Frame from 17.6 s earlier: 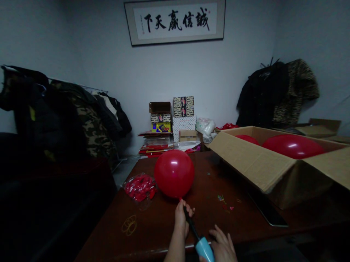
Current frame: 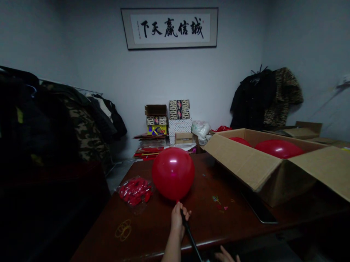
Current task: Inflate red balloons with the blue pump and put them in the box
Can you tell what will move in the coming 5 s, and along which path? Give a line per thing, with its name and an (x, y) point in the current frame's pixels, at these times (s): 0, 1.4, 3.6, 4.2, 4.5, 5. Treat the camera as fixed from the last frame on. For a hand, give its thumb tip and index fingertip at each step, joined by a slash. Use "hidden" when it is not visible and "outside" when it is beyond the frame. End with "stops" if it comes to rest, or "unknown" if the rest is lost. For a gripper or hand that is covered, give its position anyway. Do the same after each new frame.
red balloon: (173, 174) (171, 175) (178, 166) (180, 165) (176, 164) (173, 165)
blue hand pump with black nozzle: (191, 240) (192, 242) (200, 217) (207, 226) (203, 219) (205, 217)
left hand: (179, 200)/(182, 209) (179, 201)/(181, 209) (187, 188)/(189, 195) (186, 186)/(187, 192) stops

